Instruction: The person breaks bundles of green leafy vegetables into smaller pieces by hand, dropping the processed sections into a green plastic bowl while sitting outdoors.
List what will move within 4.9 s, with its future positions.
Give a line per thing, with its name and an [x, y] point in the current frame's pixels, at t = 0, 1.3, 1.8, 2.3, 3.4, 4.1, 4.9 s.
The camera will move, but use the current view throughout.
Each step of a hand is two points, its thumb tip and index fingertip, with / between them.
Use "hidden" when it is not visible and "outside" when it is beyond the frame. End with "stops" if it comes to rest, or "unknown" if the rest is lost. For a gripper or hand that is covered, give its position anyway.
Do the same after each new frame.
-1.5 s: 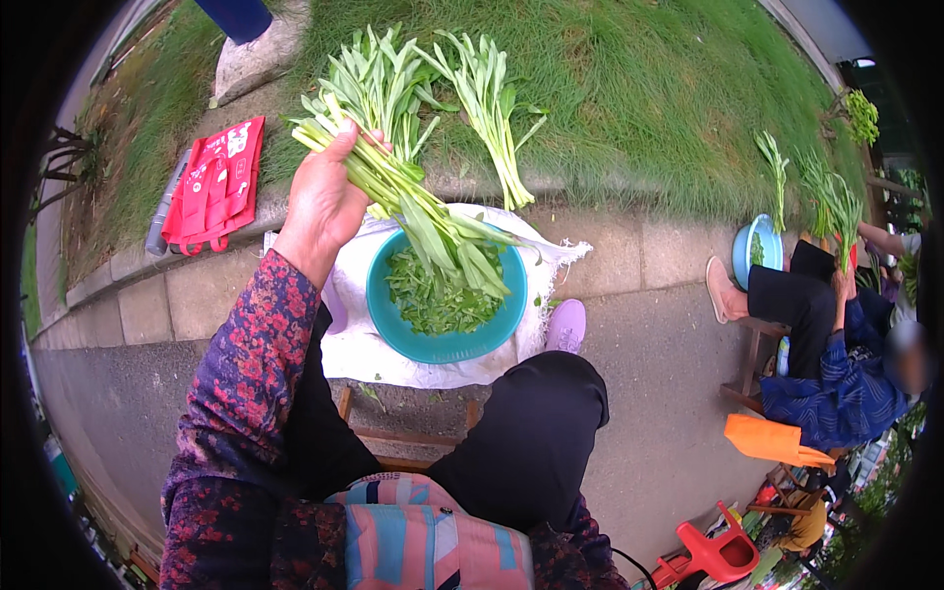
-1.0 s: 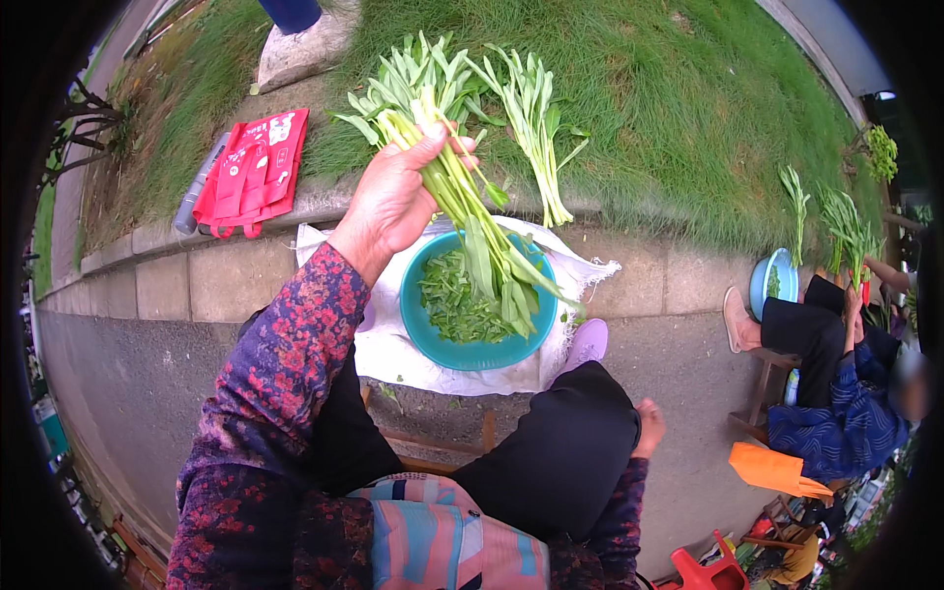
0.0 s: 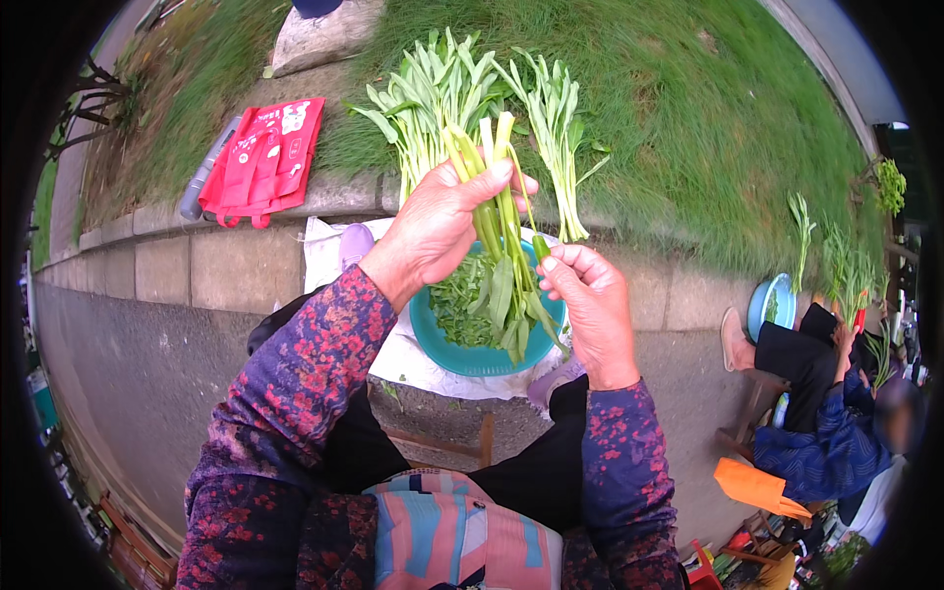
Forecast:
bunch of water spinach: [500, 229] [525, 251] [456, 159] [461, 202] [467, 284] [485, 287] [462, 259]
left hand: [505, 163]/[516, 163] [532, 183]/[541, 180] [354, 104]/[377, 100] [443, 119]/[455, 121] [540, 275]/[541, 275] [557, 268]/[561, 269] [524, 256]/[529, 247]
right hand: [549, 259]/[546, 254] [590, 254]/[583, 253] [652, 250]/[643, 248] [566, 300]/[564, 287] [581, 277]/[585, 267] [600, 272]/[602, 261] [562, 299]/[560, 286]

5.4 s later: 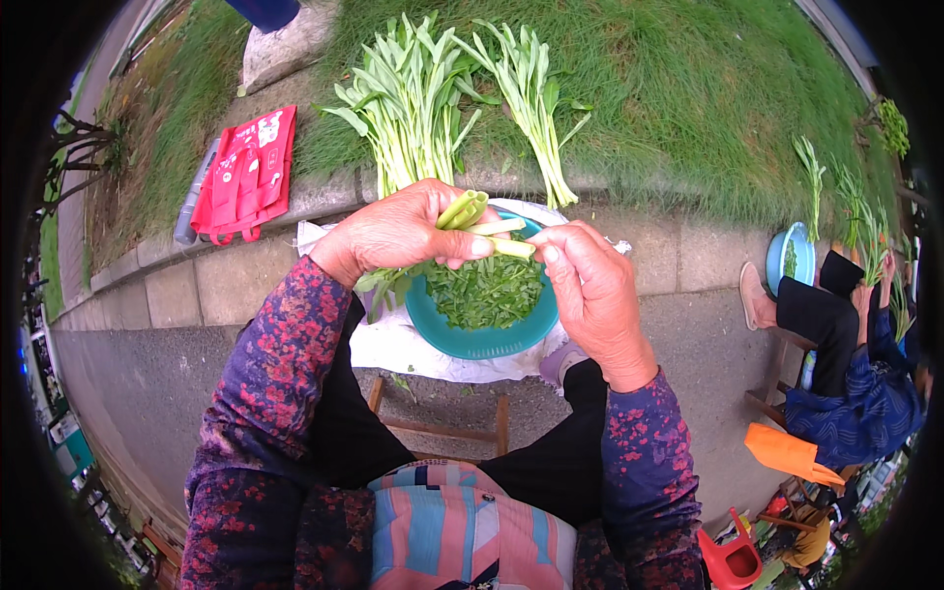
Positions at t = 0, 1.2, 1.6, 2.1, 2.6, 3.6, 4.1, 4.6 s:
bunch of water spinach: [420, 248] [445, 255] [439, 245] [444, 198] [444, 173] [431, 205] [407, 182] [439, 189]
left hand: [492, 251]/[499, 243] [521, 222]/[526, 216] [480, 174]/[496, 193] [488, 231]/[499, 208] [492, 254]/[516, 238] [482, 265]/[504, 258] [471, 188]/[481, 171] [413, 100]/[440, 106]
right hand: [545, 251]/[543, 244] [586, 217]/[581, 219] [565, 254]/[567, 272] [552, 254]/[537, 249] [544, 256]/[526, 259] [537, 281]/[547, 284] [548, 302]/[560, 306] [566, 284]/[580, 294]

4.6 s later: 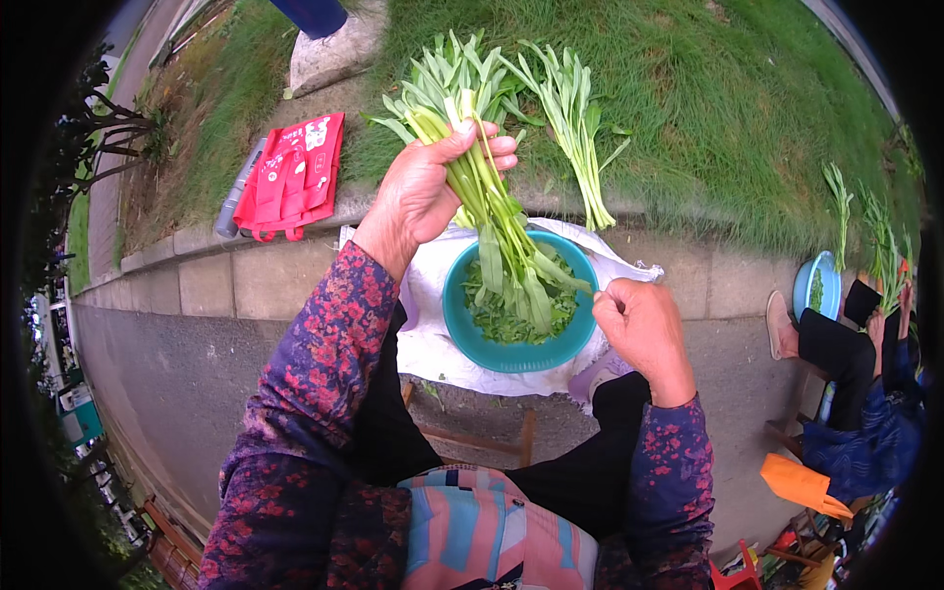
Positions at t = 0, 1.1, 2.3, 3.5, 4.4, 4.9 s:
bunch of water spinach: [488, 206] [518, 224] [498, 185] [551, 253] [600, 112] [576, 141]
left hand: [467, 120]/[492, 127] [487, 141]/[510, 141] [425, 116]/[444, 113] [578, 238]/[576, 233] [619, 164]/[625, 163] [600, 199]/[601, 192]
right hand: [601, 303]/[613, 314] [586, 310]/[595, 274] [672, 240]/[671, 235] [544, 286]/[565, 244] [522, 356]/[527, 332] [544, 360]/[542, 351]

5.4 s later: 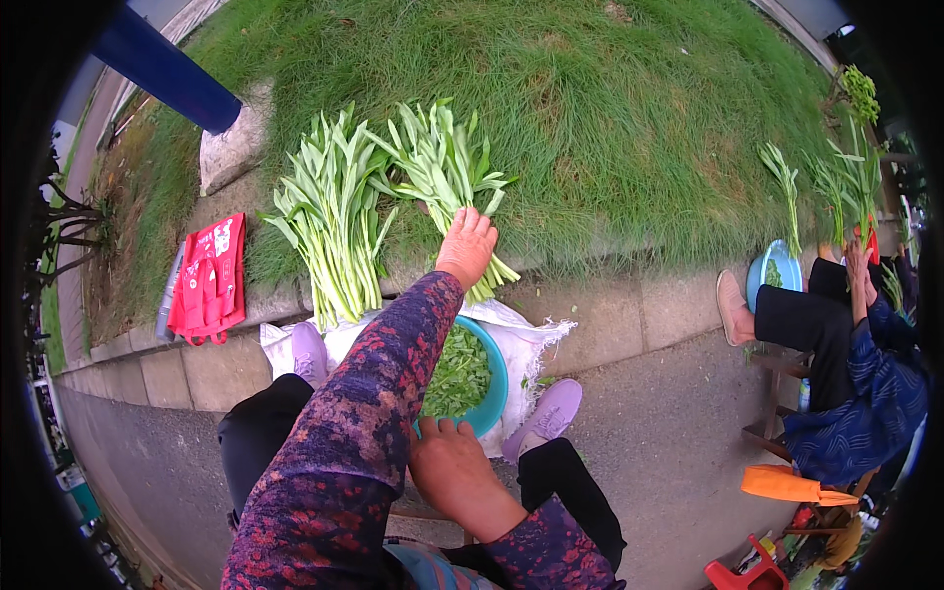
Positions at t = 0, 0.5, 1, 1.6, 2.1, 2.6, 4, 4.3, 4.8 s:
bunch of water spinach: hidden hidden hidden hidden hidden [334, 220] [279, 212] [324, 302] [327, 453]
left hand: [482, 245]/[487, 233] [463, 274]/[489, 253] [300, 338]/[303, 343] [327, 281]/[325, 283] [369, 271]/[342, 266] [382, 278]/[346, 268] [292, 262]/[289, 269] [246, 342]/[240, 325] [289, 452]/[288, 432]
right hand: [423, 454]/[417, 440] [417, 452]/[414, 437] [410, 436]/[418, 436] [388, 431]/[398, 423] [388, 440]/[396, 428] [390, 443]/[395, 429] [392, 436]/[399, 423] [330, 424]/[326, 405] [314, 459]/[321, 423]

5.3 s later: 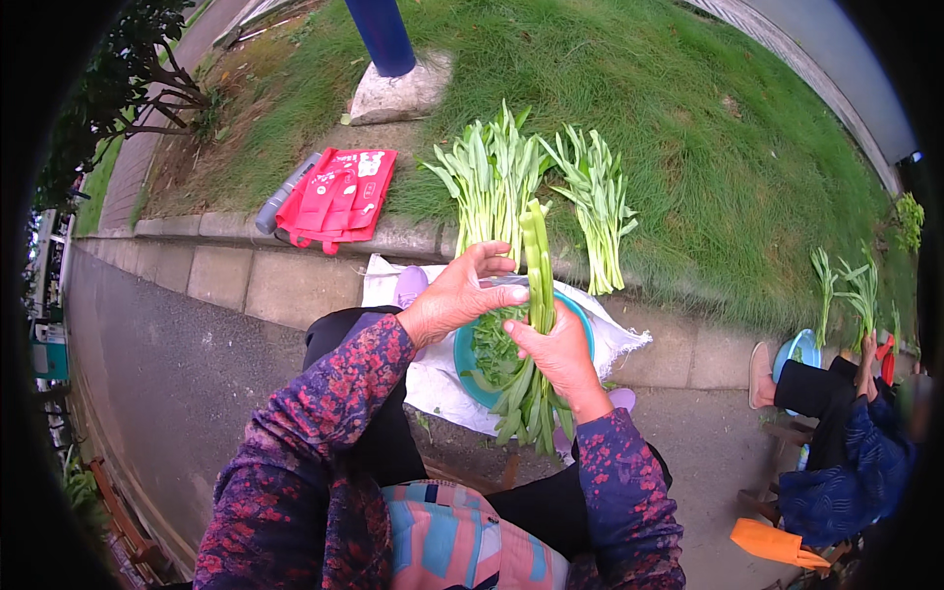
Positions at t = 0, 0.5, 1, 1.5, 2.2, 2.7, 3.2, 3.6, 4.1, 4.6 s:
bunch of water spinach: [540, 322] [543, 329] [532, 314] [546, 313] [549, 334] [556, 333] [579, 321] [602, 316] stops
left hand: [519, 293]/[505, 249] [563, 247]/[590, 250] [555, 229]/[555, 240] [584, 261]/[574, 256] [588, 314]/[597, 308] [596, 310]/[600, 311] [578, 281]/[584, 271] [570, 291]/[574, 288] [579, 314]/[575, 308] [575, 292]/[574, 293]
right hand: [506, 323]/[516, 312] [525, 323]/[524, 331] [579, 289]/[556, 297] [566, 303]/[574, 300] [588, 291]/[588, 298] [593, 278]/[591, 258] [653, 266]/[632, 260] [701, 269]/[684, 254] [687, 263]/[670, 251] [687, 262]/[670, 250]

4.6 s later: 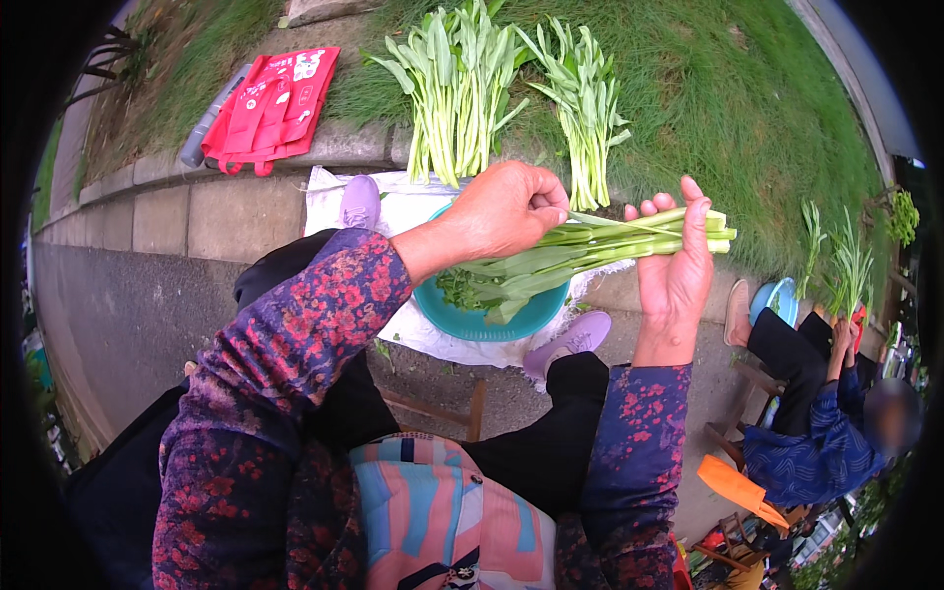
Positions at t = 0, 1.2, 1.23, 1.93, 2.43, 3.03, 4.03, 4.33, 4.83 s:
bunch of water spinach: [593, 246] [630, 310] [630, 310] [629, 309] [636, 276] [632, 284] [528, 264] [496, 257] [473, 325]
left hand: [557, 217]/[556, 218] [482, 310]/[479, 294] [484, 310]/[479, 294] [523, 275]/[533, 265] [514, 246]/[514, 246] [487, 233]/[496, 213] [583, 270]/[577, 265] [557, 270]/[543, 268] [518, 340]/[508, 333]
right hand: [708, 204]/[683, 181] [809, 317]/[780, 325] [809, 317]/[780, 325] [808, 303]/[783, 311] [788, 259]/[762, 263] [763, 241]/[740, 245] [644, 183]/[602, 161] [708, 216]/[695, 207] [718, 238]/[706, 230]

